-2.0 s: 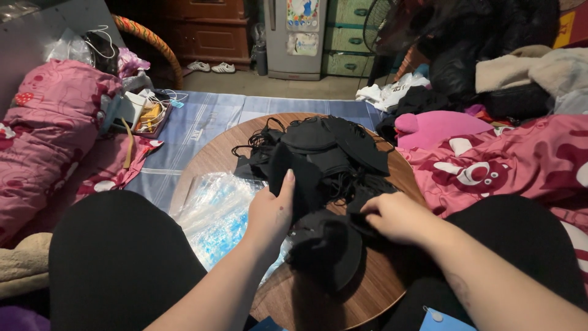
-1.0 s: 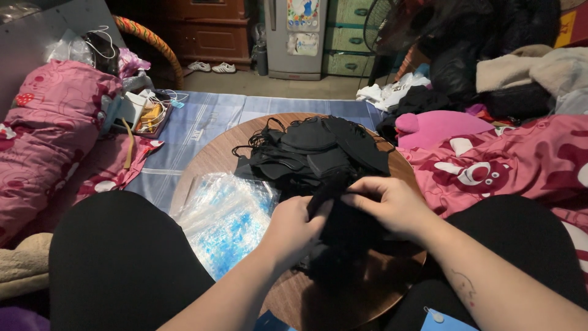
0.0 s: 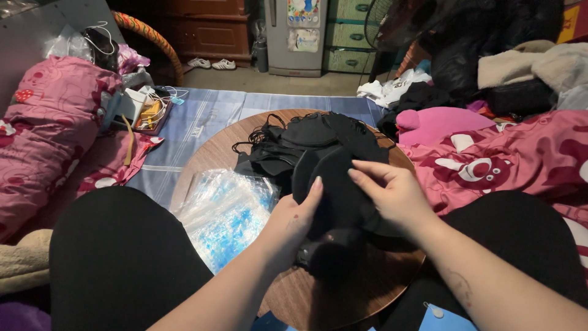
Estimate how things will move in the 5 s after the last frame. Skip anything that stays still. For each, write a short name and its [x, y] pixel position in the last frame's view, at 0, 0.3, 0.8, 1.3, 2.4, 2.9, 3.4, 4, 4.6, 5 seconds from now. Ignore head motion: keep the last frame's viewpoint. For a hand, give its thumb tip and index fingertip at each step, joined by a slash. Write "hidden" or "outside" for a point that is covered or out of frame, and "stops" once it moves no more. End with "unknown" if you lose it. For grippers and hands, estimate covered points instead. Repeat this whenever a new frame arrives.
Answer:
stack of black face masks: [314, 182] [321, 186] [326, 191] [328, 193] [327, 194] [325, 192] [299, 175] [302, 178] [316, 185] [326, 190]
black face mask: hidden hidden hidden hidden hidden hidden [366, 212] [366, 211] [351, 212] [349, 217]
left hand: [323, 174]/[328, 200] [331, 181]/[333, 203] [333, 187]/[334, 206] [336, 188]/[334, 212] [326, 209]/[323, 223] [328, 192]/[322, 227] [291, 164]/[299, 191] [291, 169]/[301, 196] [322, 198]/[318, 208] [328, 207]/[323, 210]
right hand: [352, 177]/[352, 164] [348, 179]/[346, 165] [343, 181]/[342, 166] [342, 181]/[338, 165] [333, 185]/[332, 149] [336, 191]/[344, 149] [357, 234]/[365, 194] [359, 224]/[361, 211] [346, 198]/[341, 191] [337, 207]/[337, 201]

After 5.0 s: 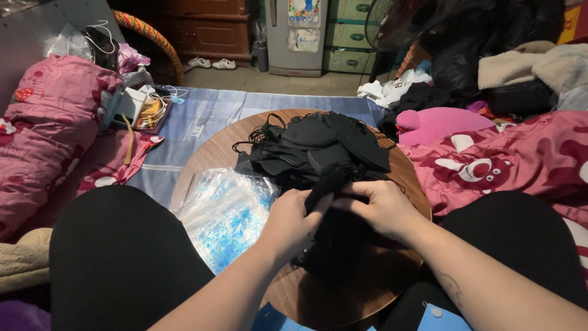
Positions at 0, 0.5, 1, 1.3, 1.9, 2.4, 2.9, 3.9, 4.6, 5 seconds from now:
stack of black face masks: [326, 188] [290, 171] [309, 180] [316, 183] [316, 182] [327, 193] [330, 196] [291, 176] [295, 177] [286, 170]
black face mask: [349, 216] [331, 189] [345, 189] [351, 193] [340, 191] hidden hidden hidden hidden hidden
black face mask: hidden hidden hidden hidden hidden hidden hidden [364, 211] [365, 208] [354, 198]
left hand: [328, 206]/[323, 208] [298, 177]/[302, 194] [318, 180]/[320, 202] [329, 184]/[328, 206] [331, 181]/[329, 202] [334, 186]/[332, 205] [331, 196]/[336, 213] [290, 166]/[289, 188] [297, 168]/[296, 189] [292, 171]/[292, 190]
right hand: [337, 206]/[337, 200] [348, 187]/[353, 180] [361, 164]/[365, 161] [356, 167]/[363, 160] [352, 175]/[353, 164] [342, 180]/[342, 170] [346, 181]/[340, 167] [369, 239]/[369, 201] [367, 211]/[367, 206] [361, 184]/[358, 180]

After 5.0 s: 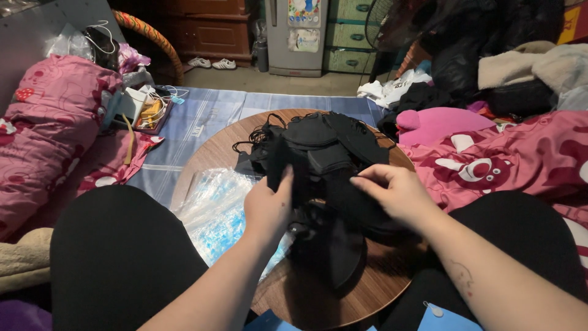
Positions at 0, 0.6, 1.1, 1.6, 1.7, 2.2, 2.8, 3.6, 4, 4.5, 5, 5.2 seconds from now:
stack of black face masks: [286, 170] [317, 184] [288, 173] [312, 182] [316, 185] [330, 198] [331, 201] [329, 200] [300, 177] stops
black face mask: [354, 198] [347, 207] [330, 180] [339, 195] [338, 196] hidden hidden hidden hidden hidden hidden hidden
left hand: [291, 171]/[291, 190] [324, 195]/[316, 211] [300, 165]/[302, 189] [331, 178]/[327, 205] [337, 183]/[329, 207] [335, 200]/[337, 218] [333, 201]/[337, 212] [335, 213]/[326, 228] [301, 169]/[301, 196] [296, 162]/[292, 188] [299, 169]/[295, 191] [299, 171]/[298, 195]
right hand: [360, 184]/[358, 180] [346, 189]/[346, 186] [359, 169]/[364, 170] [348, 177]/[350, 165] [346, 178]/[347, 167] [346, 183]/[344, 177] [344, 184]/[344, 172] [321, 197]/[322, 156] [343, 194]/[357, 155] [359, 241]/[364, 196] [370, 232]/[366, 200] [370, 230]/[368, 201]

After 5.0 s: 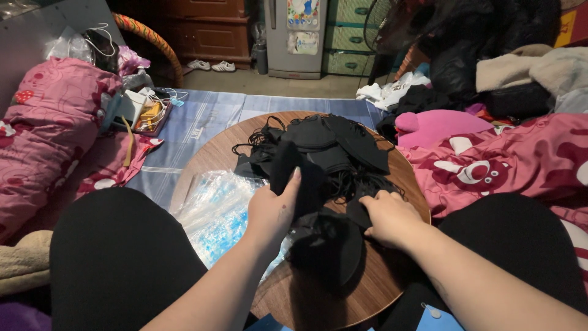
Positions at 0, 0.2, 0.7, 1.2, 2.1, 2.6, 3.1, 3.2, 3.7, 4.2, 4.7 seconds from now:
stack of black face masks: [296, 178] [296, 178] [296, 180] [313, 190] [283, 176] [311, 187] [326, 196] [327, 197] [330, 201] [324, 198] [295, 180]
black face mask: [361, 213] [361, 213] [367, 210] [350, 227] [329, 182] [338, 199] hidden hidden hidden hidden hidden
left hand: [298, 171]/[294, 193] [298, 173]/[297, 197] [297, 177]/[297, 206] [324, 197]/[317, 220] [297, 166]/[293, 189] [330, 172]/[325, 204] [340, 189]/[331, 205] [339, 191]/[331, 205] [339, 197]/[336, 210] [340, 193]/[332, 214] [297, 172]/[298, 194]
right hand: [369, 234]/[365, 201] [369, 232]/[367, 203] [371, 200]/[368, 195] [339, 217]/[336, 214] [359, 172]/[363, 168] [342, 179]/[345, 167] [337, 181]/[340, 168] [337, 180]/[341, 168] [337, 183]/[340, 170] [331, 188]/[332, 170] [354, 210]/[362, 185]

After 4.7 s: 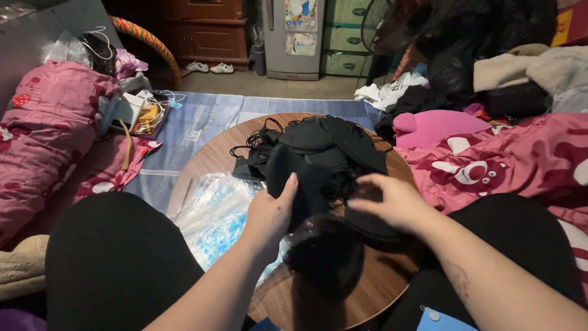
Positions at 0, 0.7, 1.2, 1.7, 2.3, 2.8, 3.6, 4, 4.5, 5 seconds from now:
stack of black face masks: [294, 181] [294, 182] [310, 188] [290, 180] [325, 196] [328, 200] [326, 198] [326, 210] [318, 195] [314, 192]
black face mask: [372, 222] [370, 223] [353, 215] [334, 183] [341, 201] hidden hidden hidden hidden hidden
left hand: [295, 172]/[296, 195] [294, 178]/[291, 198] [326, 194]/[317, 213] [305, 172]/[302, 194] [340, 184]/[334, 205] [337, 201]/[339, 213] [339, 217]/[332, 226] [331, 220]/[326, 224] [332, 191]/[322, 215] [330, 189]/[317, 215]
right hand: [353, 211]/[361, 185] [376, 218]/[374, 210] [351, 201]/[347, 194] [358, 170]/[363, 169] [344, 179]/[346, 163] [343, 185]/[340, 169] [333, 187]/[333, 154] [325, 194]/[317, 172] [335, 211]/[335, 182] [347, 195]/[337, 170]

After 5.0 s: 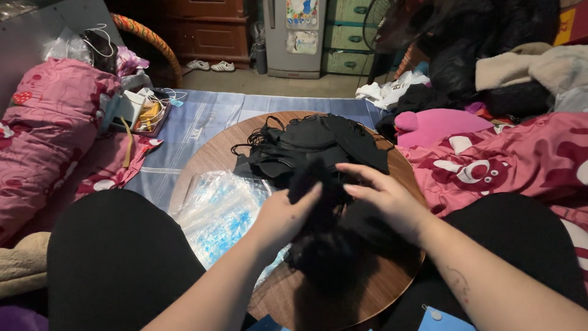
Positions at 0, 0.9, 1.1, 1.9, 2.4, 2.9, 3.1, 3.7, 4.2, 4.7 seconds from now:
stack of black face masks: [314, 191] [341, 198] [341, 199] [339, 200] [339, 201] [338, 203] [339, 203] [336, 208] [331, 244] [341, 216]
clear plastic bag with blue print: [223, 222] [233, 229] [233, 227] [231, 229] [229, 230] [229, 232] [230, 232] [252, 251] [283, 215] [299, 198]
left hand: [330, 188]/[317, 214] [268, 238]/[249, 234] [264, 241]/[250, 238] [258, 238]/[260, 237] [264, 242]/[264, 240] [278, 247]/[264, 240] [269, 257]/[264, 251] [276, 231]/[259, 229] [326, 213]/[324, 213] [293, 180]/[295, 177]
right hand: [347, 194]/[337, 169] [351, 170]/[352, 175] [351, 171]/[353, 175] [347, 174]/[349, 178] [349, 175]/[350, 179] [346, 178]/[347, 180] [348, 180]/[347, 185] [345, 183]/[345, 186] [337, 203]/[328, 208] [354, 177]/[349, 188]

